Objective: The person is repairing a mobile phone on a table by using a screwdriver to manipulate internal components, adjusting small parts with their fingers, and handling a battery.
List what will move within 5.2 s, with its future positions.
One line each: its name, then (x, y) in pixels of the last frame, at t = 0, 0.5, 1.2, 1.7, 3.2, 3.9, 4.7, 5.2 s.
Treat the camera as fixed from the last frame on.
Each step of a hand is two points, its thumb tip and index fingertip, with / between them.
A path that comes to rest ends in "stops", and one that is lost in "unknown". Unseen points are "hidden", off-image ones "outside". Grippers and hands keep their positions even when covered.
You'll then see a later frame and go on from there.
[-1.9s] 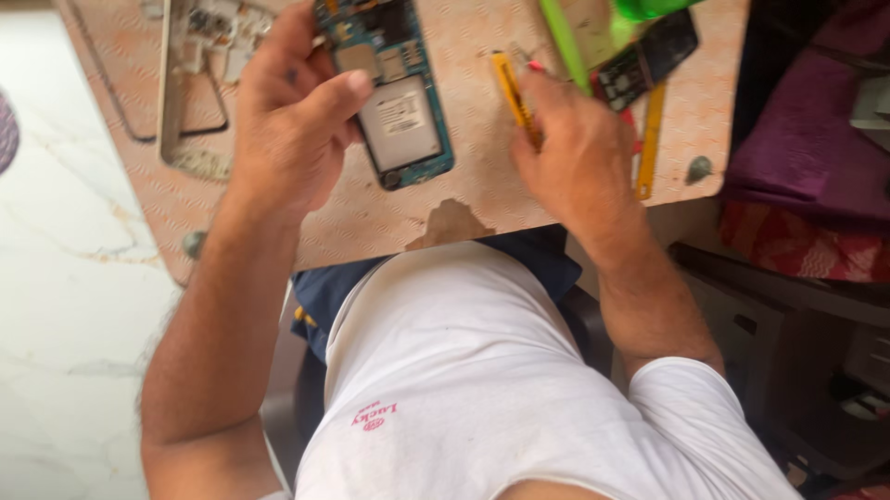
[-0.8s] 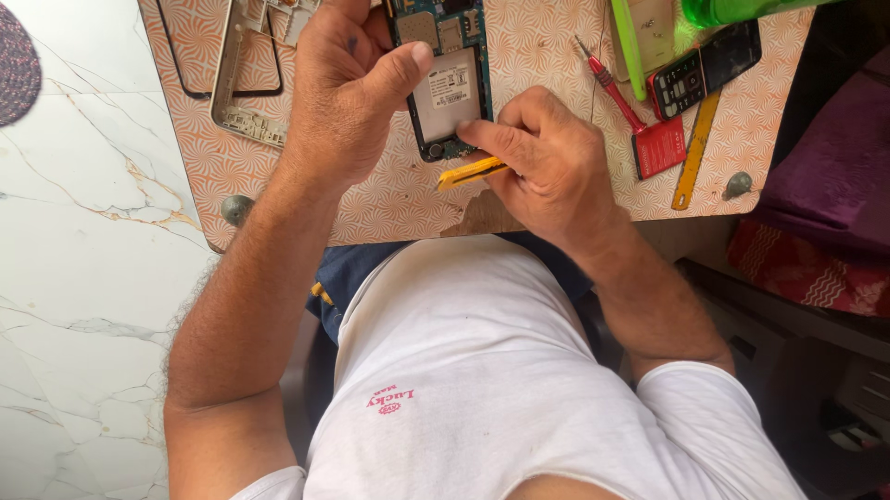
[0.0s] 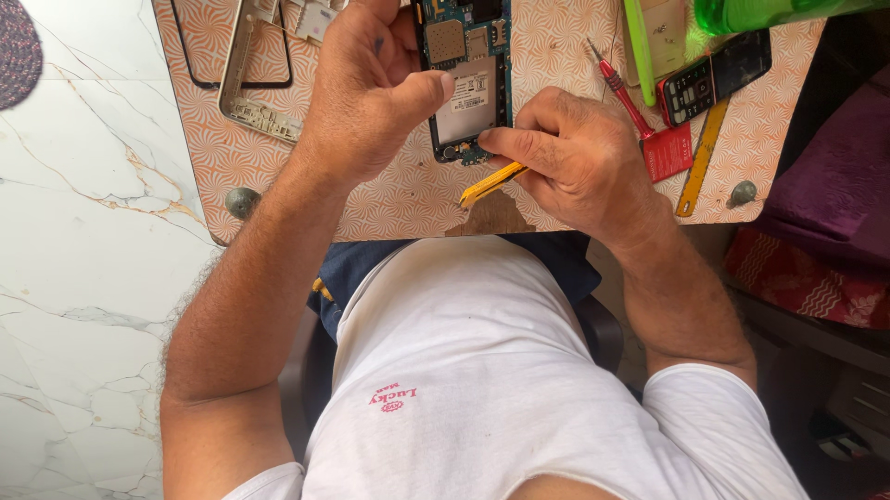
yellow utility knife: (494, 181) (497, 178) (536, 123) (517, 125) (589, 85) (583, 53) stops
red precision screwdriver: (622, 93) (622, 93) (622, 93) (622, 93) (622, 93) (552, 118) (528, 121) (528, 122)
left hand: (445, 87)/(443, 8) (450, 85)/(447, 6) (464, 87)/outside (459, 97)/outside (458, 77)/outside (460, 86)/outside (459, 91)/outside (463, 83)/outside
right hand: (500, 157)/(487, 137) (501, 157)/(488, 138) (565, 126)/(577, 111) (558, 110)/(549, 109) (620, 96)/(630, 87) (565, 116)/(571, 115) (540, 117)/(546, 115) (538, 120)/(550, 120)

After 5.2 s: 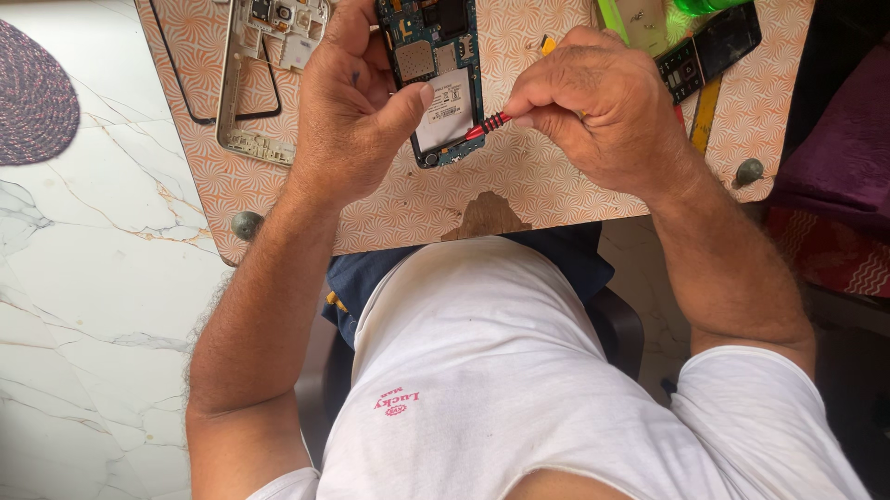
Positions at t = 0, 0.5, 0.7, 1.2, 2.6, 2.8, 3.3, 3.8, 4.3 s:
opened smartphone with exposed circuit board: (435, 69) (434, 65) (428, 65) (431, 61) (457, 72) (458, 72) (467, 72) (467, 73) (475, 74)
red precision screwdriver: (495, 122) (610, 55) (562, 103) (528, 100) outside outside outside (561, 14) (579, 16)
left hand: (430, 93)/outside (426, 89)/(404, 3) (425, 86)/outside (424, 85)/outside (435, 78)/outside (433, 78)/(434, 1) (443, 84)/(447, 9) (446, 87)/(450, 11) (453, 90)/(464, 28)
right hand: (510, 117)/(520, 116) (608, 92)/(604, 47) (526, 144)/(537, 89) (487, 156)/(486, 97) (504, 11)/outside (516, 26)/outside (521, 25)/outside (504, 35)/(518, 1) (526, 36)/(525, 10)

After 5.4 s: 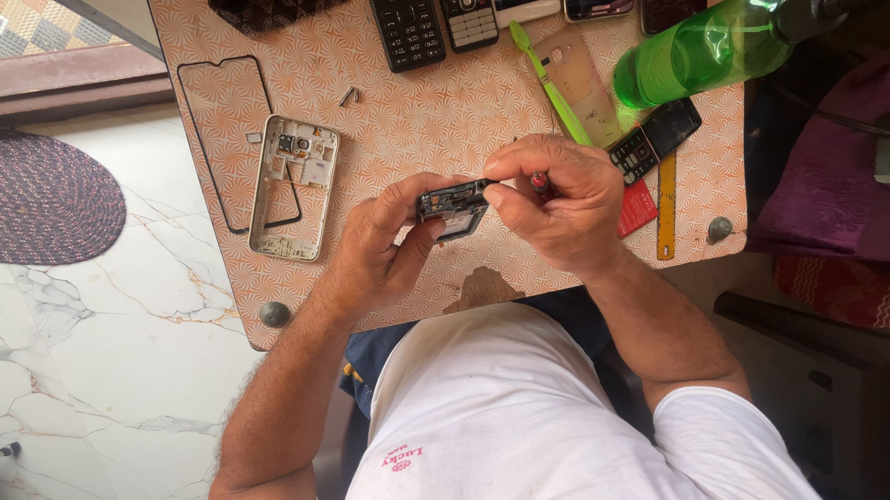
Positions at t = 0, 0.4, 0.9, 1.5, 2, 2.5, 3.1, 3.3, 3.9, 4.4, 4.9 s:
opened smartphone with exposed circuit board: (455, 208) (454, 210) (451, 214) (452, 224) (450, 229) (444, 216) (434, 205) (428, 203) (412, 192) (387, 175) (386, 174)
red precision screwdriver: (540, 182) (526, 175) (520, 144) (472, 159) (470, 166) (526, 153) (506, 142) (498, 141) (482, 166) (496, 200) (470, 197)
left hand: (439, 221)/(450, 178) (438, 221)/(444, 177) (438, 214)/(439, 189) (440, 216)/(429, 203) (443, 218)/(430, 210) (422, 209)/(424, 193) (413, 207)/(412, 181) (413, 197)/(408, 175) (398, 186)/(389, 161) (359, 172)/(361, 138) (365, 177)/(360, 142)
right hand: (489, 191)/(498, 172) (473, 195)/(485, 179) (475, 187)/(476, 154) (443, 196)/(440, 172) (443, 201)/(443, 181) (484, 185)/(473, 158) (470, 170)/(472, 164) (462, 177)/(460, 162) (450, 208)/(442, 180) (449, 237)/(451, 202) (429, 211)/(437, 196)

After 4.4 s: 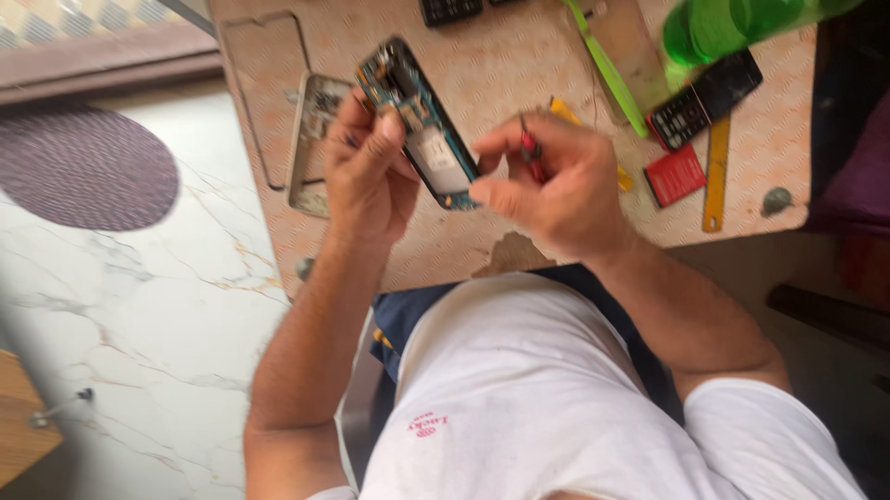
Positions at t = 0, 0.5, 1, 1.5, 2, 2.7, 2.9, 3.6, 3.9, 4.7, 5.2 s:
opened smartphone with exposed circuit board: (420, 125) (427, 119) (437, 124) (429, 131) (434, 130) (444, 112) (441, 110) (438, 108) (443, 104) (440, 136) (453, 148)
red precision screwdriver: (531, 151) (504, 148) (505, 115) (506, 131) (515, 117) (518, 120) (513, 124) (511, 130) (515, 126) (539, 114) (627, 183)
left hand: (392, 121)/(395, 89) (398, 128)/(395, 94) (404, 127)/(391, 108) (400, 115)/(391, 102) (433, 139)/(405, 96) (452, 166)/(412, 80) (450, 167)/(408, 75) (446, 166)/(402, 75) (446, 169)/(406, 72) (434, 140)/(432, 103) (439, 159)/(428, 140)
right hand: (481, 190)/(484, 153) (461, 162)/(470, 147) (463, 139)/(476, 141) (475, 168)/(480, 157) (490, 149)/(492, 144) (484, 161)/(489, 133) (478, 170)/(478, 136) (490, 174)/(473, 139) (485, 169)/(477, 143) (528, 134)/(510, 129) (630, 184)/(621, 151)

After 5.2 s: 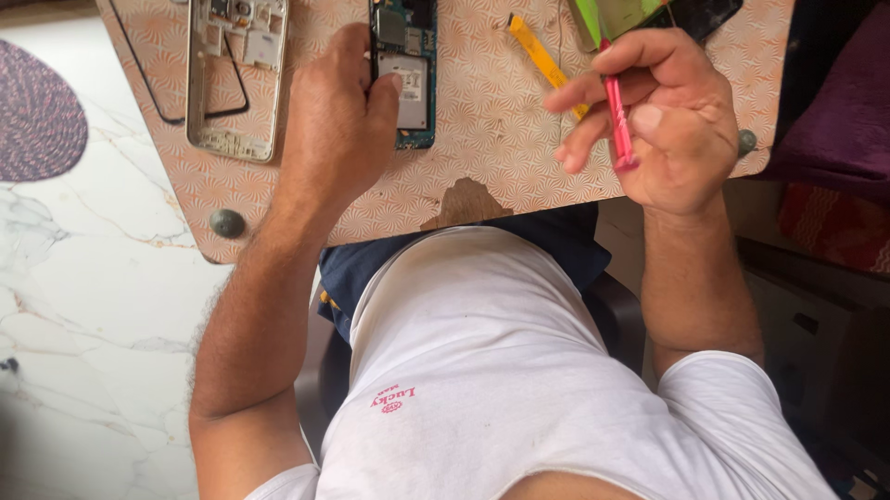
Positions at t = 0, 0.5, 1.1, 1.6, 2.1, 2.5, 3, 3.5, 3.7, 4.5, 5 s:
red precision screwdriver: (616, 106) (568, 108) (553, 85) (567, 77) (571, 87) (578, 76) (578, 75) (570, 70) (566, 59) outside outside
left hand: (390, 78)/(375, 52) (387, 81)/(349, 74) (392, 89)/(388, 92) (458, 128)/(450, 111) (485, 132)/(467, 112) (472, 117)/(461, 113) (477, 115)/(461, 117) (478, 110)/(454, 114) (471, 116)/(448, 94) (415, 79)/(406, 36) (393, 70)/(406, 53)
right hand: (620, 107)/(612, 64) (532, 121)/(570, 82) (523, 102)/(582, 51) (532, 95)/(615, 27) (528, 107)/(640, 46) (536, 100)/(666, 23) (533, 99)/(678, 21) (527, 95)/(666, 12) (522, 86)/(650, 0) outside (532, 31)/outside

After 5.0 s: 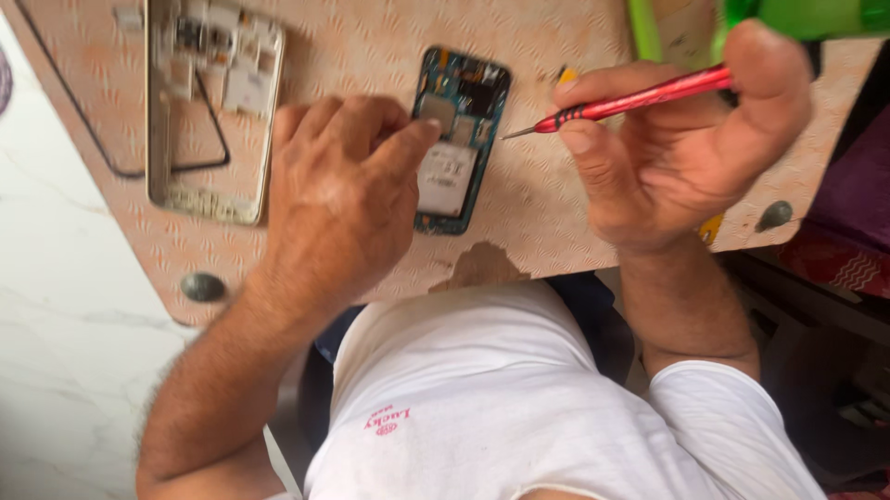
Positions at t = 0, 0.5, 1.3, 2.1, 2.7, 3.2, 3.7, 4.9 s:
red precision screwdriver: (633, 101) (518, 244) (520, 250) (531, 297) (514, 273) (510, 246) (491, 255) (481, 254)
left hand: (415, 138)/(433, 122) (392, 217)/(411, 206) (410, 224)/(393, 216) (402, 253)/(391, 250) (406, 230)/(393, 227) (415, 234)/(389, 232) (410, 220)/(388, 223) (405, 220)/(390, 221)
right hand: (582, 130)/(763, 49) (489, 244)/(533, 220) (486, 242)/(577, 253) (491, 272)/(585, 311) (475, 257)/(564, 283) (484, 242)/(567, 234) (468, 249)/(506, 242) (469, 247)/(513, 256)

